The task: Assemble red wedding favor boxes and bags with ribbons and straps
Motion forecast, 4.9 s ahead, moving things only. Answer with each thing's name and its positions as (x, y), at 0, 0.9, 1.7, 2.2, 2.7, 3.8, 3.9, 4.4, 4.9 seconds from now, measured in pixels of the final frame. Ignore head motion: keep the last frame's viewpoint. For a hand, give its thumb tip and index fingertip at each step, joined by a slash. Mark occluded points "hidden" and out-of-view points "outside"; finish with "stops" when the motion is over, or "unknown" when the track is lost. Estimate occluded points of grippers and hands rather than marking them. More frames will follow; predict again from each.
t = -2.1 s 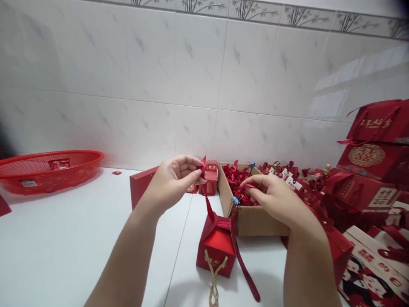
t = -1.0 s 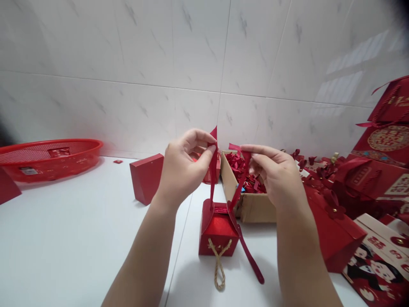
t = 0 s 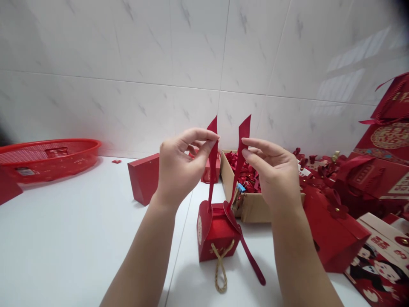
red favor box with gold rope handle: (218, 232) (215, 242) (223, 233) (225, 237) stops
dark red satin ribbon: (219, 208) (219, 215) (225, 209) (227, 210) (231, 173) (233, 169) (234, 167) (235, 163) (234, 170)
left hand: (216, 141)/(219, 140) (212, 139)/(207, 135) (217, 141)/(217, 143) (231, 147)/(229, 144) (239, 151)/(229, 134) (243, 156)/(236, 157) (245, 158)/(238, 158) (240, 156)/(238, 153) (239, 161)/(234, 155)
right hand: (245, 152)/(243, 141) (261, 145)/(263, 137) (263, 143)/(265, 135) (256, 148)/(253, 135) (241, 160)/(237, 141) (247, 151)/(240, 155) (248, 150)/(242, 154) (243, 154)/(243, 142) (245, 170)/(238, 173)

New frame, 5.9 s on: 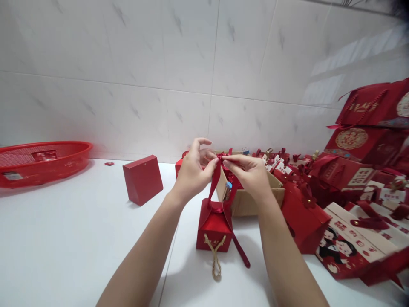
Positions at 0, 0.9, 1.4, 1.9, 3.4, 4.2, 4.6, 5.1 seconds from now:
red favor box with gold rope handle: (214, 227) (214, 232) (214, 228) (214, 228) (218, 233) (220, 232) (220, 232) (223, 235)
dark red satin ribbon: (220, 166) (216, 208) (216, 214) (215, 214) (219, 218) (221, 218) (220, 219) (224, 221)
left hand: (220, 160)/(214, 146) (162, 212)/(161, 204) (156, 214)/(157, 204) (207, 203)/(201, 200) (206, 198)/(197, 218) (211, 215)/(195, 222) (206, 217)/(191, 221) (208, 220)/(194, 223)
right hand: (225, 162)/(223, 158) (273, 221)/(270, 219) (281, 227)/(283, 215) (230, 201)/(234, 212) (228, 210)/(244, 229) (230, 215)/(242, 225) (230, 217)/(243, 225) (245, 219)/(242, 220)

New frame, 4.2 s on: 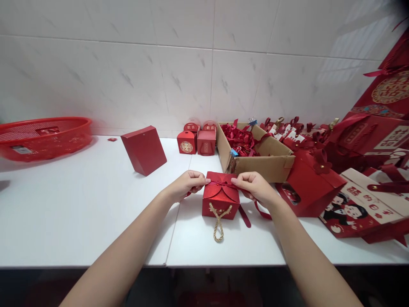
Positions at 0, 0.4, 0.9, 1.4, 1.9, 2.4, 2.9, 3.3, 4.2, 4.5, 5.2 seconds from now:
red favor box with gold rope handle: (220, 196) (221, 197) (223, 198) (232, 203) (232, 203) (232, 203) (232, 203) (232, 203) (228, 202) (228, 203) (223, 203)
dark red satin ribbon: (221, 183) (221, 185) (224, 186) (234, 185) (238, 183) (237, 184) (233, 186) (233, 179) (228, 180) (226, 180) (224, 184)
left hand: (212, 181)/(196, 187) (206, 183)/(192, 186) (208, 185)/(194, 188) (215, 188)/(202, 187) (241, 168)/(236, 172) (228, 166)/(225, 169) (216, 182)/(206, 205) (251, 167)/(246, 173) (227, 179)/(222, 179) (225, 181)/(221, 180) (220, 179)/(222, 180)
right hand: (231, 180)/(243, 190) (231, 182)/(244, 190) (246, 183)/(244, 184) (245, 176)/(238, 169) (241, 178)/(241, 171) (237, 179)/(234, 182) (234, 181)/(227, 182) (228, 187)/(230, 196) (231, 179)/(236, 175) (232, 179)/(227, 180) (226, 184)/(221, 190)

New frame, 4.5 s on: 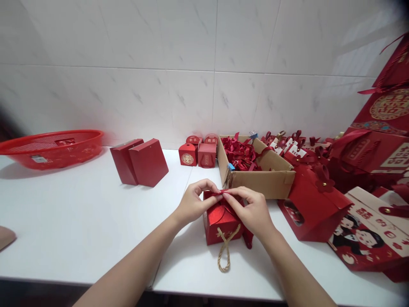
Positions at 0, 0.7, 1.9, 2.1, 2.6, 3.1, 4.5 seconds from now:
red favor box with gold rope handle: (223, 221) (218, 221) (213, 226) (214, 228) (217, 233) (221, 229) (224, 232)
dark red satin ribbon: (222, 196) (219, 200) (221, 203) (222, 204) (220, 208) (218, 210) (216, 212)
left hand: (220, 196)/(217, 196) (216, 194)/(218, 195) (213, 203)/(215, 202) (215, 208)/(218, 205) (218, 206)/(217, 203) (207, 200)/(210, 197) (224, 208)/(218, 202)
right hand: (227, 195)/(222, 195) (220, 200)/(216, 207) (231, 193)/(231, 201) (227, 195)/(222, 186) (226, 204)/(220, 202) (235, 211)/(224, 216) (235, 216)/(218, 223)

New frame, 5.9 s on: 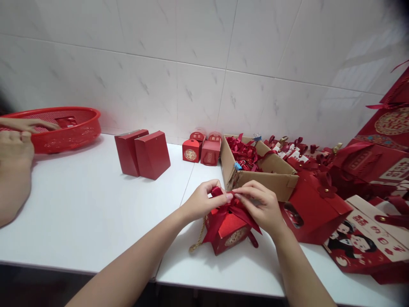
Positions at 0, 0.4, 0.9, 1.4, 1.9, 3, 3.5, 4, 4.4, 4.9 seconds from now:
red favor box with gold rope handle: (228, 226) (227, 225) (224, 219) (223, 218) (223, 220) (224, 221) (225, 220) stops
left hand: (230, 198)/(222, 199) (235, 201)/(223, 199) (231, 196)/(217, 195) (230, 195)/(216, 195) (231, 197)/(216, 194) (230, 198)/(216, 193) (230, 195)/(217, 194) (231, 197)/(217, 194) (230, 192)/(217, 194) (231, 199)/(223, 197)
right hand: (240, 195)/(233, 194) (253, 195)/(259, 204) (242, 218)/(253, 238) (249, 231)/(264, 253) (236, 199)/(234, 199) (232, 201)/(235, 201) (232, 198)/(232, 202) (232, 196)/(244, 204) (229, 197)/(248, 205) (229, 201)/(242, 211)

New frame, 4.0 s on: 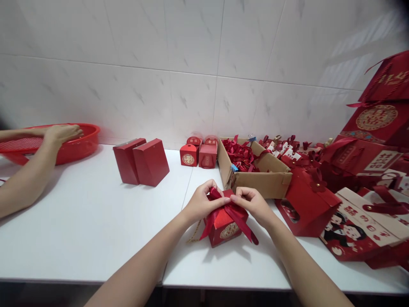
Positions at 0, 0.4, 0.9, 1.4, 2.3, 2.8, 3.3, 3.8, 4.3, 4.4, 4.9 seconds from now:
left hand: (230, 198)/(216, 196) (228, 194)/(216, 196) (230, 200)/(222, 199) (230, 202)/(224, 199) (232, 195)/(223, 199) (230, 194)/(220, 198) (212, 181)/(215, 181) (204, 182)/(203, 185) (205, 183)/(203, 184) (205, 183)/(204, 185) (236, 193)/(233, 212)
right hand: (230, 197)/(243, 205) (228, 198)/(246, 205) (227, 202)/(241, 211) (228, 203)/(242, 209) (229, 207)/(243, 211) (229, 207)/(247, 211) (239, 187)/(248, 202) (245, 182)/(243, 199) (245, 183)/(242, 199) (244, 183)/(241, 198) (250, 198)/(247, 193)

